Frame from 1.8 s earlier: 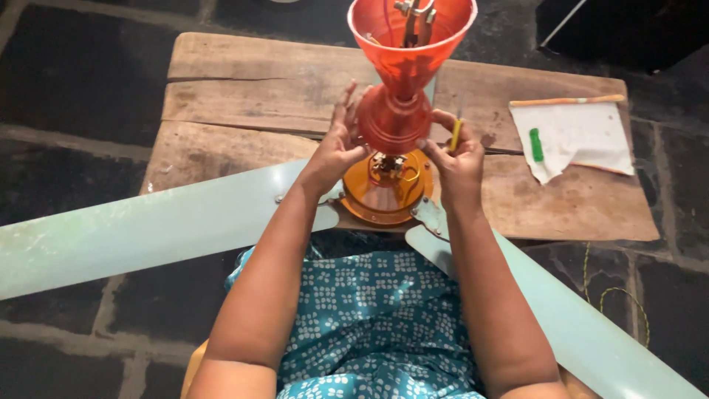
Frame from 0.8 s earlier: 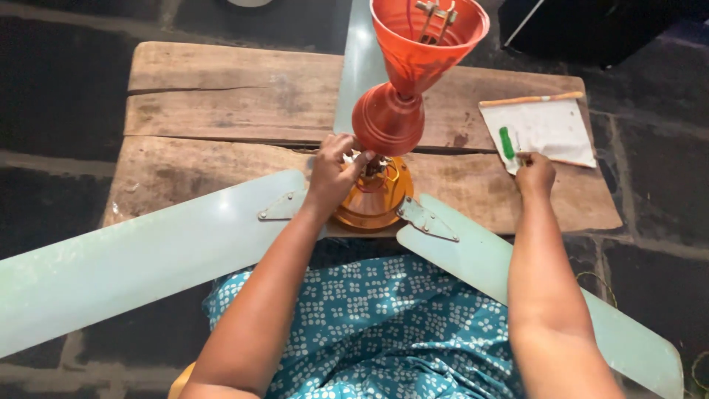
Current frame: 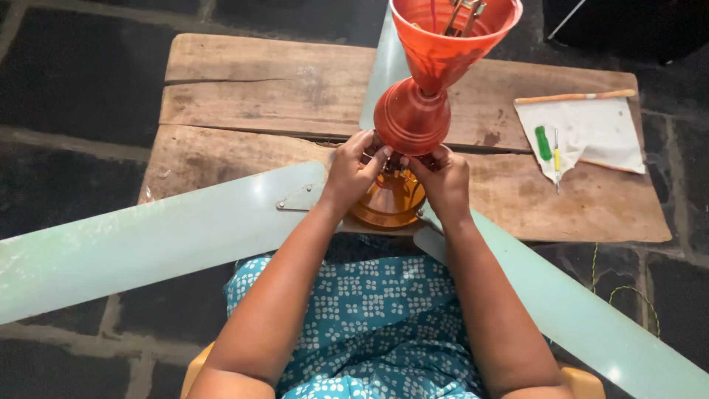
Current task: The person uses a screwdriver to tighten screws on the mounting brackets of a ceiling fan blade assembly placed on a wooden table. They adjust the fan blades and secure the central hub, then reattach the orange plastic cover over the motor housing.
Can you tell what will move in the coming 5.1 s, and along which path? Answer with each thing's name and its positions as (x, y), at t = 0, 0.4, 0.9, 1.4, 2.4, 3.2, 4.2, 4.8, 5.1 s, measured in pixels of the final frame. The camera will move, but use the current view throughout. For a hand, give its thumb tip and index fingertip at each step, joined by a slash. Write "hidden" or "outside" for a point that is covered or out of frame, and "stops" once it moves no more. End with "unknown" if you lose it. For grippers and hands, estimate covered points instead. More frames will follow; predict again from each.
ribbed orange motor cover: (412, 116) (404, 131) (413, 125) (405, 119) stops
left hand: (388, 148)/(388, 139) (381, 162)/(389, 127) (389, 156)/(389, 129) (380, 141)/(383, 123) (380, 138)/(382, 135) stops
right hand: (404, 159)/(409, 149) (405, 162)/(409, 147) (417, 152)/(422, 140) (411, 153)/(408, 155) (419, 152)/(413, 151) (414, 158)/(409, 151) stops

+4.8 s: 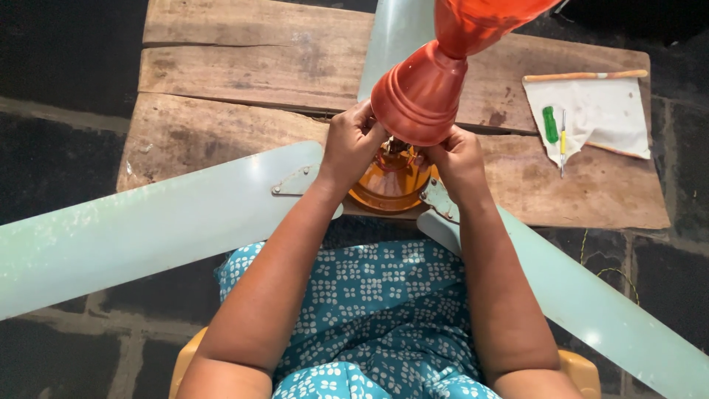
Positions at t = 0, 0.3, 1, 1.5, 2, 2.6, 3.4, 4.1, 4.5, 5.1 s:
left hand: (390, 115)/(390, 107) (389, 115)/(390, 110) (390, 115)/(391, 113) (389, 116)/(392, 109) (390, 116)/(393, 107) (389, 115)/(391, 113) (400, 128)/(395, 109) (388, 129)/(391, 110) (388, 131)/(390, 116) (389, 129)/(384, 124)

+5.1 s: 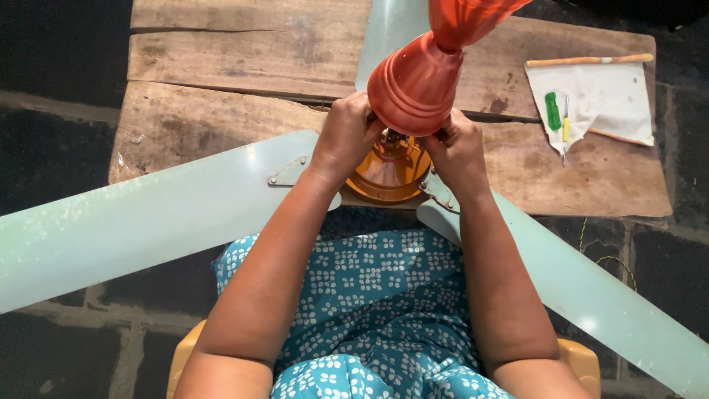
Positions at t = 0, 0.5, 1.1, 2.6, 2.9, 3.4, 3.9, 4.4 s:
ribbed orange motor cover: (414, 86) (415, 86) (413, 87) (415, 85) (419, 82) (430, 76) stops
left hand: (387, 116)/(382, 111) (387, 116)/(384, 108) (389, 117)/(383, 107) (377, 98)/(382, 102) (378, 99)/(381, 106) (382, 95)/(388, 106) stops
right hand: (417, 130)/(419, 119) (416, 129)/(419, 116) (413, 128)/(414, 116) (419, 126)/(423, 111) (422, 125)/(424, 114) (422, 124)/(423, 116) (427, 117)/(424, 117) (426, 120)/(428, 115)

